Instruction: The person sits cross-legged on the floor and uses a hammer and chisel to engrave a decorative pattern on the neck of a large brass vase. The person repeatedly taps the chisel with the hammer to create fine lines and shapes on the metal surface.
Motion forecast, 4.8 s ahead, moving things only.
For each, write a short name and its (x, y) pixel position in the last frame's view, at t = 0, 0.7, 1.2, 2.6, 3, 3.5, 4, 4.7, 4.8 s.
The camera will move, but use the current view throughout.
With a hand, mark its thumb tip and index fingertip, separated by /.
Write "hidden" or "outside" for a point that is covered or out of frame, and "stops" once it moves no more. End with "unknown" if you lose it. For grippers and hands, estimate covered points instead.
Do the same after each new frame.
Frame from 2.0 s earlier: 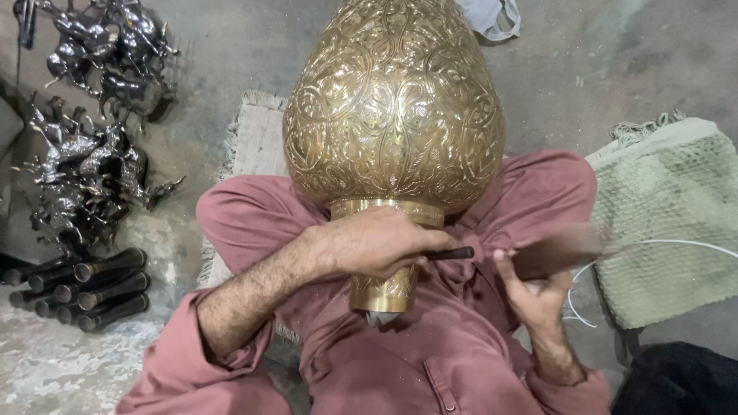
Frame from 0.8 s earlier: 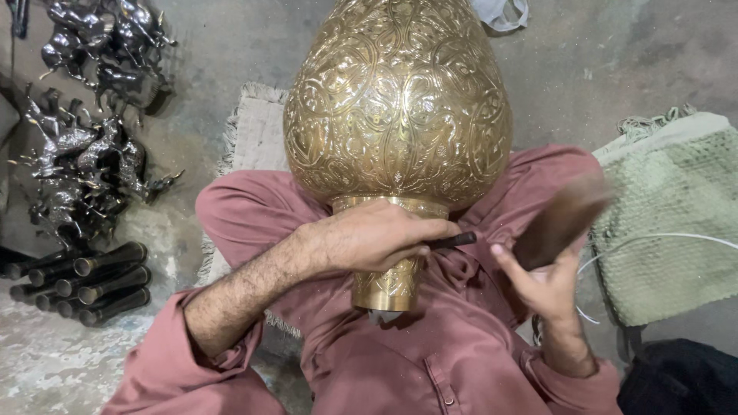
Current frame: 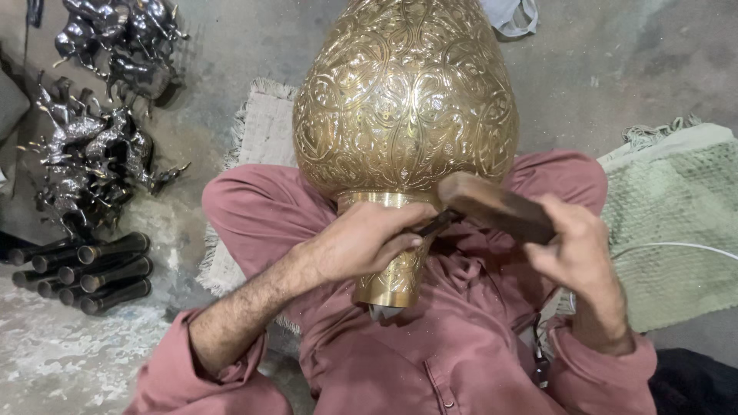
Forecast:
flat wooden hammer stick: (510, 214) (495, 194) (521, 181) (451, 163) (379, 171) (441, 174) (447, 142) (430, 159) (409, 154)
small dark metal chisel: (429, 226) (409, 212) (422, 220) (385, 214) (367, 233) (369, 249) (367, 242) (376, 234) (374, 224)
left hand: (418, 244)/(435, 214) (408, 233)/(417, 195) (412, 242)/(431, 207) (389, 236)/(388, 215) (383, 248)/(371, 234) (391, 253)/(389, 241) (387, 247)/(373, 237) (395, 239)/(381, 242) (390, 243)/(383, 229)
right hand: (526, 233)/(522, 214) (524, 222)/(513, 190) (536, 220)/(540, 180) (514, 161)/(480, 146) (381, 177)/(381, 150) (416, 184)/(427, 171) (434, 143)/(432, 122) (420, 160)/(419, 143) (432, 144)/(413, 136)

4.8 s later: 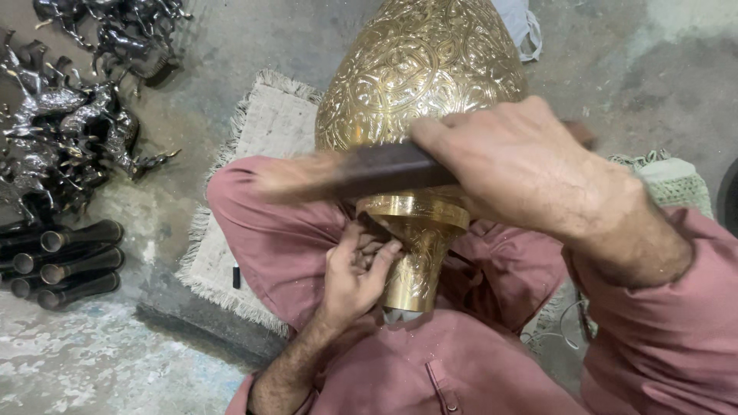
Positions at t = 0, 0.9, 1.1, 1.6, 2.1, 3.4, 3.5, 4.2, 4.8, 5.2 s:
flat wooden hammer stick: (427, 161) (491, 182) (491, 184) (422, 154) (464, 176) (464, 213) (456, 209) (467, 200) (465, 177) (483, 207)
small dark metal chisel: (375, 228) (403, 223) (404, 224) (375, 236) (387, 230) (362, 273) (366, 263) (353, 269) (387, 234) (390, 231)
left hand: (390, 248)/(383, 234) (406, 244)/(402, 215) (401, 245)/(400, 215) (386, 253)/(378, 229) (395, 252)/(396, 221) (377, 271)/(366, 246) (377, 270)/(366, 241) (370, 272)/(359, 260) (392, 256)/(386, 238) (386, 253)/(399, 223)
right hand: (452, 154)/(432, 144) (542, 182)/(504, 168) (537, 186)/(503, 167) (475, 166)/(460, 137) (505, 191)/(491, 169) (480, 221)/(472, 186) (486, 228)/(466, 178) (463, 215)/(455, 178) (492, 196)/(473, 172) (473, 240)/(491, 202)

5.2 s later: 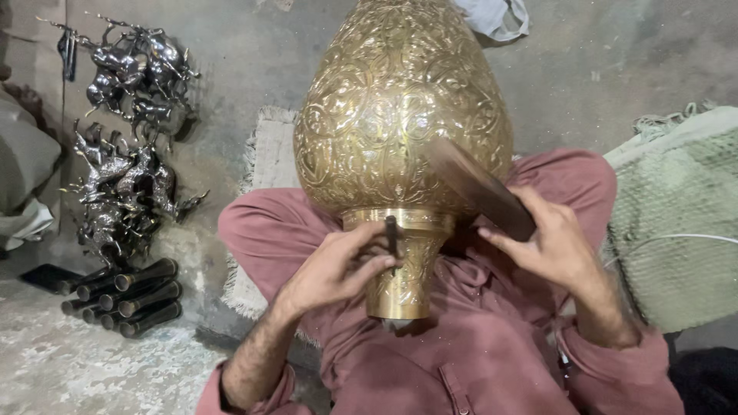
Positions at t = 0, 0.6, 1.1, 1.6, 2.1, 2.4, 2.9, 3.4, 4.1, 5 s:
flat wooden hammer stick: (494, 198) (522, 247) (537, 313) (505, 245) (580, 300) (534, 282) (527, 233) (523, 208) (550, 280) (533, 266)
small dark metal chisel: (392, 239) (414, 253) (433, 290) (441, 277) (448, 284) (436, 274) (417, 247) (415, 242) (432, 274) (433, 266)
left hand: (391, 261)/(401, 229) (411, 273)/(430, 247) (396, 286)/(440, 284) (415, 284)/(451, 274) (415, 287)/(453, 277) (410, 285)/(445, 273) (403, 266)/(422, 241) (401, 264)/(417, 231) (411, 284)/(443, 270) (414, 278)/(442, 260)
right hand: (487, 234)/(501, 193) (536, 256)/(537, 227) (520, 292)/(545, 265) (523, 271)/(529, 241) (535, 268)/(559, 251) (540, 278)/(540, 254) (560, 256)/(551, 212) (544, 236)/(536, 197) (551, 281)/(563, 250) (551, 290)/(549, 250)

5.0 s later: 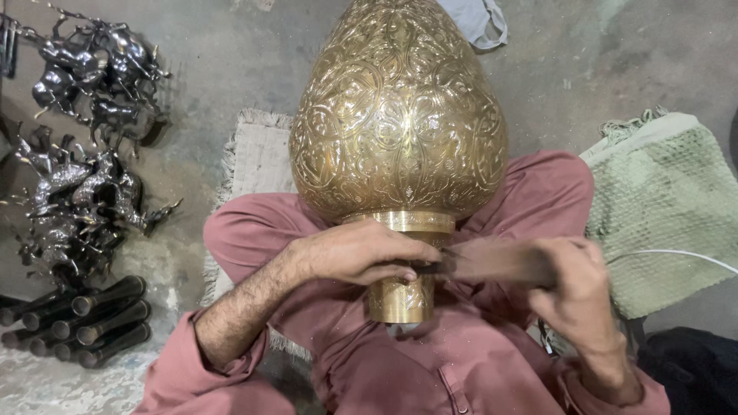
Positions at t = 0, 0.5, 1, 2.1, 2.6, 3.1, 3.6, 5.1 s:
flat wooden hammer stick: (519, 263) (531, 312) (529, 253) (607, 220) (520, 212) (481, 186) (462, 226) (530, 202)
small dark metal chisel: (431, 267) (429, 298) (398, 236) (423, 255) (398, 241) (382, 259) hidden hidden
left hand: (413, 281)/(440, 261) (396, 292)/(442, 293) (387, 255)/(410, 233) (410, 271)/(432, 244) (406, 262)/(405, 234) (399, 270)/(386, 252) (391, 280)/(383, 259) outside
right hand: (536, 285)/(534, 247) (514, 297)/(541, 267) (528, 277)/(537, 236) (542, 252)/(552, 239) (526, 256)/(530, 214) (521, 192)/(504, 165) (484, 225)/(447, 193) (500, 247)/(514, 230)

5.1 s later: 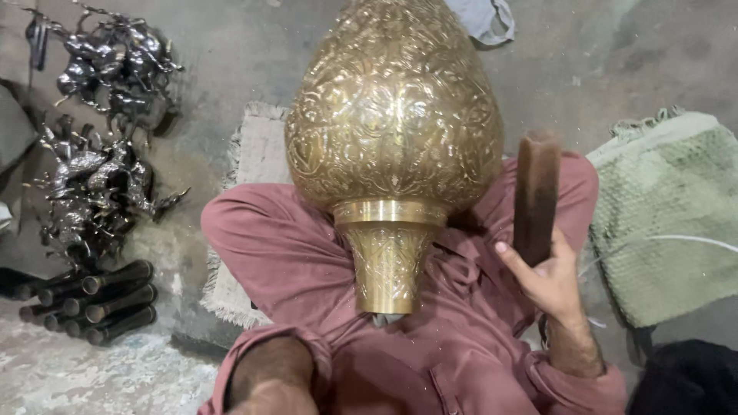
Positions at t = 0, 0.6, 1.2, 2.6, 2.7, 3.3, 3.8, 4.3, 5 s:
flat wooden hammer stick: (535, 203) (568, 219) (515, 214) (581, 230) (606, 221) (564, 219) (521, 196) (430, 263) (488, 199)
small dark metal chisel: hidden (350, 221) (436, 220) (422, 225) (430, 232) (419, 220) (368, 235) (369, 242) (402, 219)
left hand: (313, 409)/(298, 395) (349, 234)/(355, 207) (417, 234)/(447, 208) (406, 243)/(439, 213) (403, 240)/(439, 222) (395, 236)/(421, 205) (387, 239)/(364, 224) (388, 255)/(383, 241) (391, 238)/(401, 218)
right hand: (502, 248)/(517, 231) (505, 241)/(521, 240) (505, 251)/(531, 225) (553, 253)/(591, 221) (560, 243)/(606, 202) (561, 251)/(589, 201) (554, 200)/(541, 173) (447, 243)/(432, 205) (535, 218)/(526, 174)

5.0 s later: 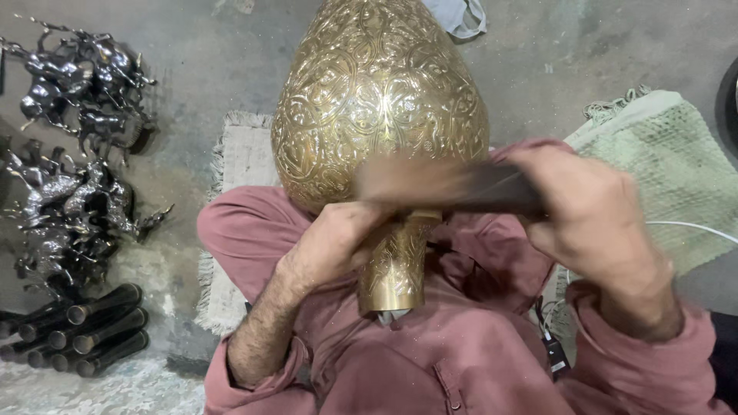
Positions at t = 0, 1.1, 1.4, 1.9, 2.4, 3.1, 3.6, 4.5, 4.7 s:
large engraved brass vase: (382, 129) (372, 133) (382, 132) (398, 132) (397, 125) (386, 132) stops
flat wooden hammer stick: (479, 188) (470, 274) (470, 274) (470, 274) (470, 274) (470, 274) (483, 261) (460, 126) (426, 152)
small dark metal chisel: (394, 217) (238, 137) (247, 135) (274, 114) (296, 97) (222, 116) (345, 227) (399, 212) (400, 210)
left hand: (385, 236)/(393, 215) (243, 117)/(252, 125) (248, 109)/(263, 119) (323, 68)/(329, 78) (307, 61)/(315, 72) (222, 87)/(224, 78) (353, 237)/(356, 223) (403, 233)/(392, 198) (406, 233)/(394, 201)
right hand: (524, 203)/(513, 161) (488, 107)/(482, 89) (496, 43)/(438, 44) (476, 36)/(427, 45) (405, 21)/(375, 36) (468, 102)/(477, 95) (488, 286)/(499, 243) (515, 188)/(531, 98) (522, 180)/(497, 122)

